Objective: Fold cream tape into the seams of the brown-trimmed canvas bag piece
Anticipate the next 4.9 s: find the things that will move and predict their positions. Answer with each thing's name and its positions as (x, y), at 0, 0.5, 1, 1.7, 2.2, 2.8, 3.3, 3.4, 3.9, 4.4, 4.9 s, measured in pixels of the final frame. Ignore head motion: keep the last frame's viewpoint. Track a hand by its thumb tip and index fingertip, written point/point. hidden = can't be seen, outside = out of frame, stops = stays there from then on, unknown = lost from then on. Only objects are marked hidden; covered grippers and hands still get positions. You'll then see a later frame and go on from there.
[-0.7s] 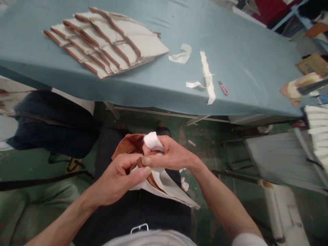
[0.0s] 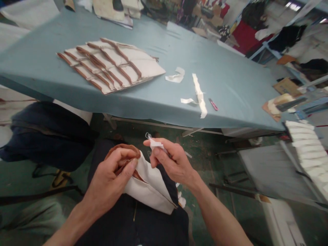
brown-trimmed canvas bag piece: (143, 179) (139, 182) (136, 180) (139, 169) (139, 169) (139, 169) (137, 169) (137, 170) (136, 168) (138, 174) (137, 174)
cream tape strip: (156, 145) (141, 159) (142, 160) (151, 160) (151, 165) (150, 163) (150, 164) (150, 165) (147, 173) (157, 183) (153, 183)
left hand: (139, 160)/(138, 159) (140, 162)/(139, 166) (139, 162)/(134, 173) (142, 161)/(138, 159) (144, 161)/(142, 171) (143, 160)/(139, 171) (142, 161)/(137, 171) (141, 160)/(137, 171) (139, 160)/(140, 170) (140, 160)/(140, 174) (139, 173)/(141, 176)
right hand: (151, 150)/(141, 148) (138, 166)/(129, 152) (134, 157)/(143, 161) (148, 159)/(152, 165) (145, 163)/(148, 166) (141, 162)/(147, 165) (140, 161)/(145, 165) (139, 161)/(144, 165) (134, 164)/(143, 165) (138, 167)/(145, 167) (139, 166)/(143, 169)

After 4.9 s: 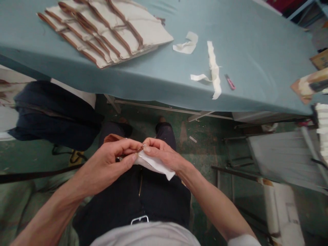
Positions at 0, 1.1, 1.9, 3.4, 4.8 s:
brown-trimmed canvas bag piece: (138, 156) (136, 159) (141, 170) (151, 164) (134, 149)
cream tape strip: (156, 165) (165, 180) (143, 177) (152, 169) (146, 144)
left hand: (141, 155)/(143, 158) (146, 164)/(153, 169) (132, 153)/(126, 149) (148, 151)/(133, 168) (144, 134)/(140, 151)
right hand: (140, 149)/(146, 152) (147, 127)/(149, 136) (126, 159)/(151, 154) (149, 157)/(159, 156) (141, 145)/(152, 154)

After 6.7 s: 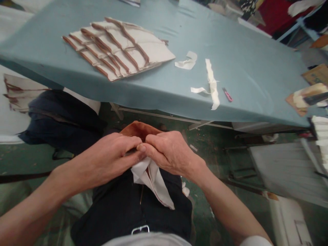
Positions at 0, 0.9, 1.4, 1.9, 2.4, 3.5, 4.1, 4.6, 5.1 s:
brown-trimmed canvas bag piece: (151, 167) (149, 174) (151, 175) (155, 174) (155, 172) (151, 177) (154, 180) (153, 176) (154, 176)
cream tape strip: (140, 171) (142, 186) (140, 187) (145, 177) (144, 174) (145, 186) stops
left hand: (147, 154)/(136, 164) (145, 172)/(131, 180) (147, 162)/(134, 175) (150, 163)/(138, 175) (152, 175)/(138, 173) (143, 170)/(131, 183) (146, 172)/(129, 183) (143, 170)/(139, 177) (143, 169)/(142, 176)
right hand: (135, 146)/(151, 155) (139, 173)/(154, 168) (140, 181)/(155, 170) (145, 193)/(155, 172) (142, 162)/(158, 168) (141, 176)/(155, 171) (145, 196)/(154, 178) (140, 182)/(152, 175) (144, 175)/(158, 176)

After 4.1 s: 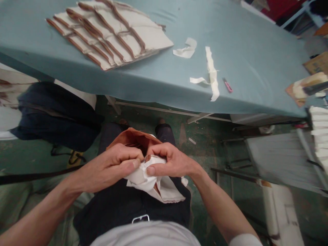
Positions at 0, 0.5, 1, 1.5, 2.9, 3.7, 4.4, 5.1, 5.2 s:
brown-trimmed canvas bag piece: (152, 171) (152, 167) (153, 167) (153, 166) (154, 163) (154, 165) (155, 167) (153, 166) (151, 165)
cream tape strip: (142, 175) (141, 175) (141, 176) (144, 170) (150, 168) (146, 173) (146, 174) (143, 174) (142, 175)
left hand: (144, 163)/(127, 174) (142, 162)/(137, 168) (141, 160)/(141, 167) (142, 158)/(141, 165) unknown
right hand: (143, 186)/(152, 168) (138, 172)/(151, 166) (142, 166)/(156, 167) (144, 166)/(154, 164) (146, 167)/(154, 161) (146, 162)/(156, 165) (148, 166)/(155, 165) (152, 163)/(153, 167) (152, 162)/(154, 167)

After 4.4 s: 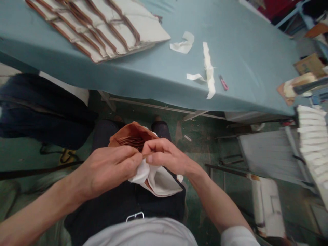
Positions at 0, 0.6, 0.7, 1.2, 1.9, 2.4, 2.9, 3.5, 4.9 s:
brown-trimmed canvas bag piece: (150, 165) (147, 164) (146, 164) (146, 160) (152, 159) (155, 161) stops
cream tape strip: (140, 173) (136, 173) (135, 174) (136, 177) (152, 175) (160, 171) (161, 167) (153, 164) (146, 165)
left hand: (133, 162)/(138, 166) (131, 153)/(132, 167) (136, 154)/(130, 168) (134, 161)/(124, 173) (148, 160)/(150, 171) (154, 150)/(145, 165) (148, 135)/(144, 159) (148, 155)/(148, 152) (144, 152)/(146, 149)
right hand: (142, 165)/(149, 164) (147, 162)/(147, 166) (146, 160)/(148, 165) (143, 162)/(147, 170) (155, 163)/(159, 167) (158, 153)/(169, 162) (160, 151)/(163, 161) (150, 153)/(159, 159) (147, 157)/(151, 163)

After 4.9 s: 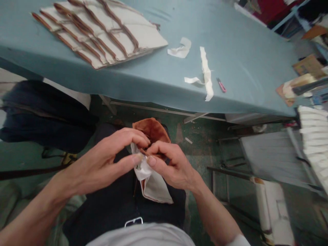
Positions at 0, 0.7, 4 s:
brown-trimmed canvas bag piece: (151, 164) (146, 158) hidden
cream tape strip: (142, 168) (145, 173) (143, 136)
left hand: (141, 155)/(143, 152) (153, 159)/(135, 174) (82, 52)/(64, 36)
right hand: (144, 160)/(148, 166) (153, 156)/(146, 156) (142, 126)/(147, 133)

